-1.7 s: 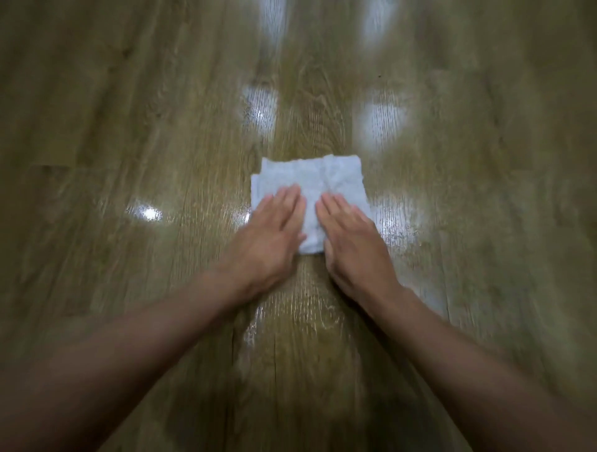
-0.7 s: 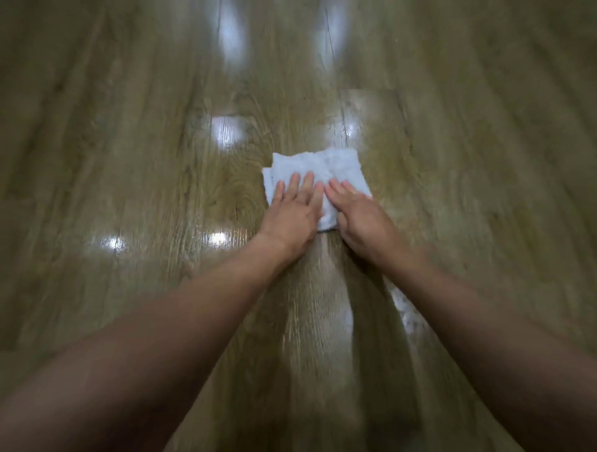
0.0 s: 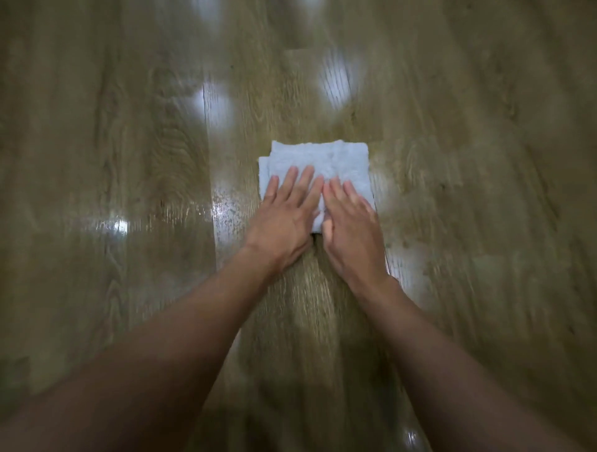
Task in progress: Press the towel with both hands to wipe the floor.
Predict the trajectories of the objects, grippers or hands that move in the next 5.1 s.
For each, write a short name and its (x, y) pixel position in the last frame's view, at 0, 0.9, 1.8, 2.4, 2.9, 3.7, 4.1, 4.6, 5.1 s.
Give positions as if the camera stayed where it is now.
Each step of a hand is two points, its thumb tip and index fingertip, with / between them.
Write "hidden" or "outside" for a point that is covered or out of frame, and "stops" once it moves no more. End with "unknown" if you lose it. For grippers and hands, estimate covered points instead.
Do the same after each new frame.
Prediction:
white folded towel: (316, 185) (353, 186) (362, 187) (431, 224) (469, 189) (538, 182) (595, 275) outside outside
left hand: (314, 208)/(318, 172) (354, 203)/(350, 165) (362, 207)/(362, 171) (428, 244)/(430, 206) (476, 217)/(475, 183) (531, 216)/(531, 175) (594, 292)/outside outside outside
right hand: (330, 218)/(329, 185) (368, 214)/(364, 176) (387, 222)/(375, 190) (468, 268)/(447, 229) (502, 237)/(487, 199) (551, 216)/(548, 179) outside outside outside

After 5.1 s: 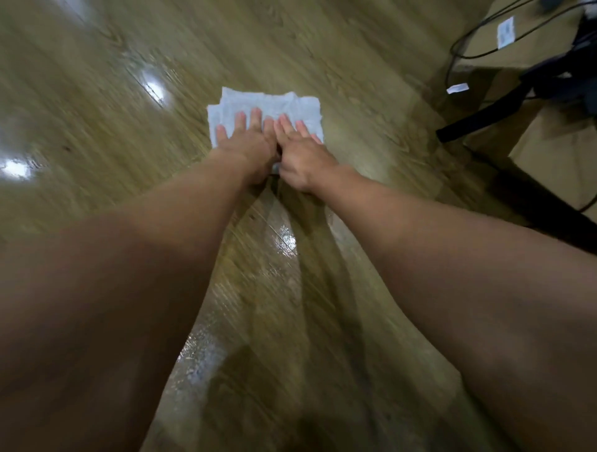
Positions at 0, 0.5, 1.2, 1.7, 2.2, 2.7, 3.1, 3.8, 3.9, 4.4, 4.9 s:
white folded towel: (266, 130) (335, 228) (341, 237) (341, 224) (282, 330) (230, 375) (165, 370) outside outside outside outside
left hand: (272, 160)/(266, 120) (331, 247)/(341, 210) (342, 265)/(346, 215) (343, 273)/(345, 221) (265, 346)/(264, 316) (211, 399)/(203, 335) (155, 402)/(126, 345) outside outside outside outside
right hand: (271, 167)/(279, 122) (342, 272)/(351, 226) (346, 274)/(356, 229) (354, 244)/(357, 212) (289, 340)/(286, 300) (234, 407)/(233, 354) (172, 403)/(167, 351) outside outside outside outside

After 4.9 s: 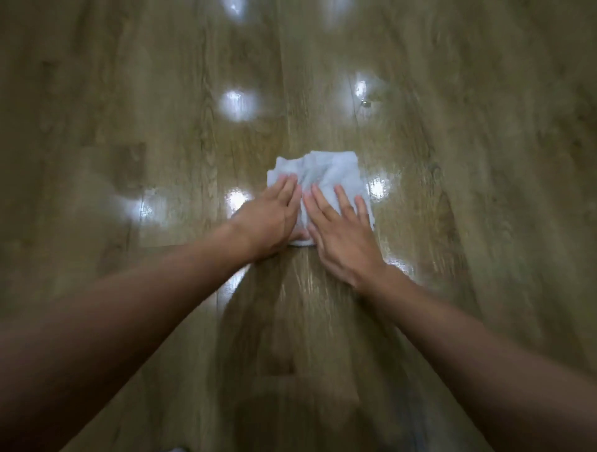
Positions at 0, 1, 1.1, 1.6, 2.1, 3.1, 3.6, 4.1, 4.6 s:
white folded towel: (320, 199) (213, 178) (213, 193) (206, 148) (170, 194) (155, 234) (104, 151) (60, 254) (50, 185)
left hand: (304, 225)/(291, 179) (196, 199)/(189, 167) (199, 221)/(191, 186) (189, 163)/(183, 135) (149, 213)/(138, 179) (131, 254)/(129, 212) (70, 164)/(75, 136) (20, 270)/(39, 248) (17, 186)/(22, 165)
right hand: (311, 224)/(309, 192) (210, 198)/(206, 169) (215, 226)/(211, 194) (200, 169)/(199, 143) (155, 214)/(154, 184) (144, 263)/(147, 239) (76, 150)/(84, 126) (45, 273)/(52, 237) (27, 189)/(30, 162)

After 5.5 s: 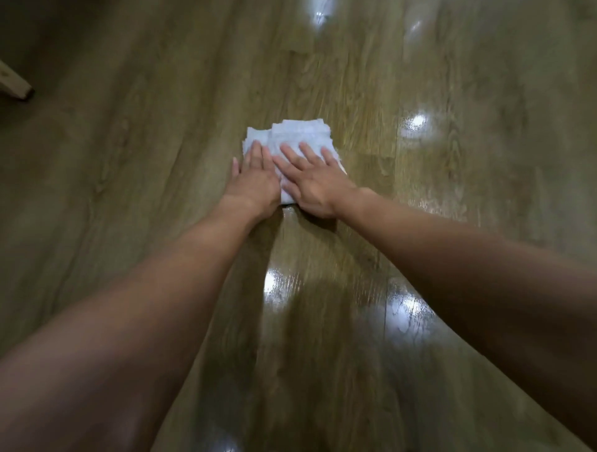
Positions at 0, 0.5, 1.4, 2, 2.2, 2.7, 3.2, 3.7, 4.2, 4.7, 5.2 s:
white folded towel: (292, 161) (269, 185) (208, 224) (177, 225) (170, 229) (119, 164) (70, 211) (68, 250) outside (79, 280) (80, 280)
left hand: (273, 181)/(258, 153) (251, 196)/(239, 167) (179, 229)/(164, 196) (150, 242)/(134, 211) (137, 241)/(123, 209) (96, 183)/(77, 156) (38, 230)/(15, 208) (39, 280)/(19, 253) (6, 263)/outside (72, 317)/(38, 301) (74, 319)/(47, 298)
right hand: (286, 188)/(278, 160) (263, 206)/(255, 177) (193, 240)/(183, 211) (172, 261)/(164, 234) (158, 255)/(147, 232) (108, 189)/(100, 167) (52, 227)/(31, 211) (66, 289)/(50, 265) outside (90, 309)/(61, 287) (82, 295)/(63, 254)

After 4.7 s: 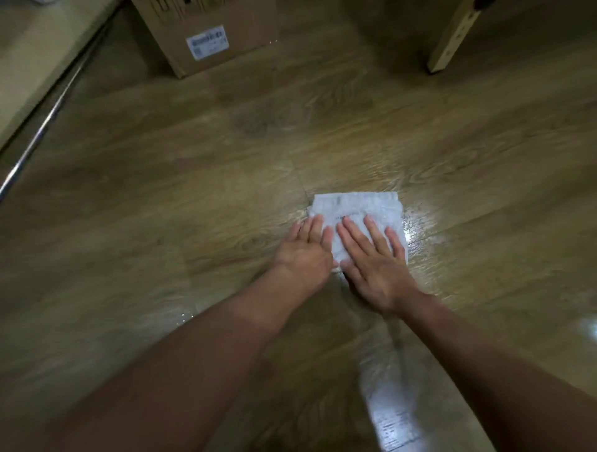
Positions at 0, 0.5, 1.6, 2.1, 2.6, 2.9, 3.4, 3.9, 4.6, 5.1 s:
white folded towel: (357, 232) (355, 231) (313, 258) (312, 282) (362, 362) (378, 400) outside outside outside outside
left hand: (333, 249)/(324, 214) (328, 247)/(326, 216) (292, 249)/(296, 230) (294, 288)/(301, 263) (340, 364)/(354, 321) (357, 398)/(376, 363) outside/(444, 444) outside outside outside
right hand: (345, 256)/(341, 221) (350, 243)/(364, 206) (286, 263)/(314, 235) (291, 305)/(311, 270) (345, 378)/(364, 340) (359, 428)/(382, 390) outside outside outside outside

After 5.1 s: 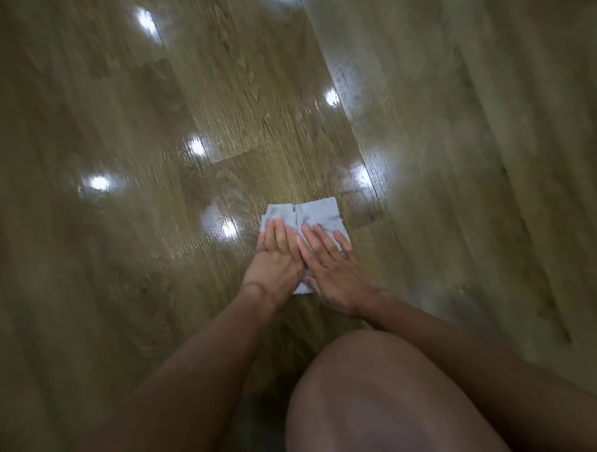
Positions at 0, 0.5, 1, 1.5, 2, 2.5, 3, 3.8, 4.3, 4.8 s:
white folded towel: (305, 243) (315, 222) (335, 243) (400, 170) (421, 260) (475, 210) (514, 188) (540, 228) (585, 192) (577, 239)
left hand: (291, 253)/(285, 220) (296, 223)/(305, 188) (320, 254)/(332, 210) (382, 183)/(395, 134) (409, 249)/(436, 221) (453, 216)/(485, 185) (486, 196)/(517, 167) (512, 234)/(554, 204) (558, 196)/(588, 174) (566, 244)/outside
right hand: (304, 273)/(302, 237) (309, 247)/(317, 211) (322, 268)/(339, 238) (394, 186)/(407, 159) (417, 272)/(435, 249) (452, 232)/(485, 210) (502, 208)/(530, 182) (526, 246)/(556, 224) (581, 207)/outside (572, 253)/outside

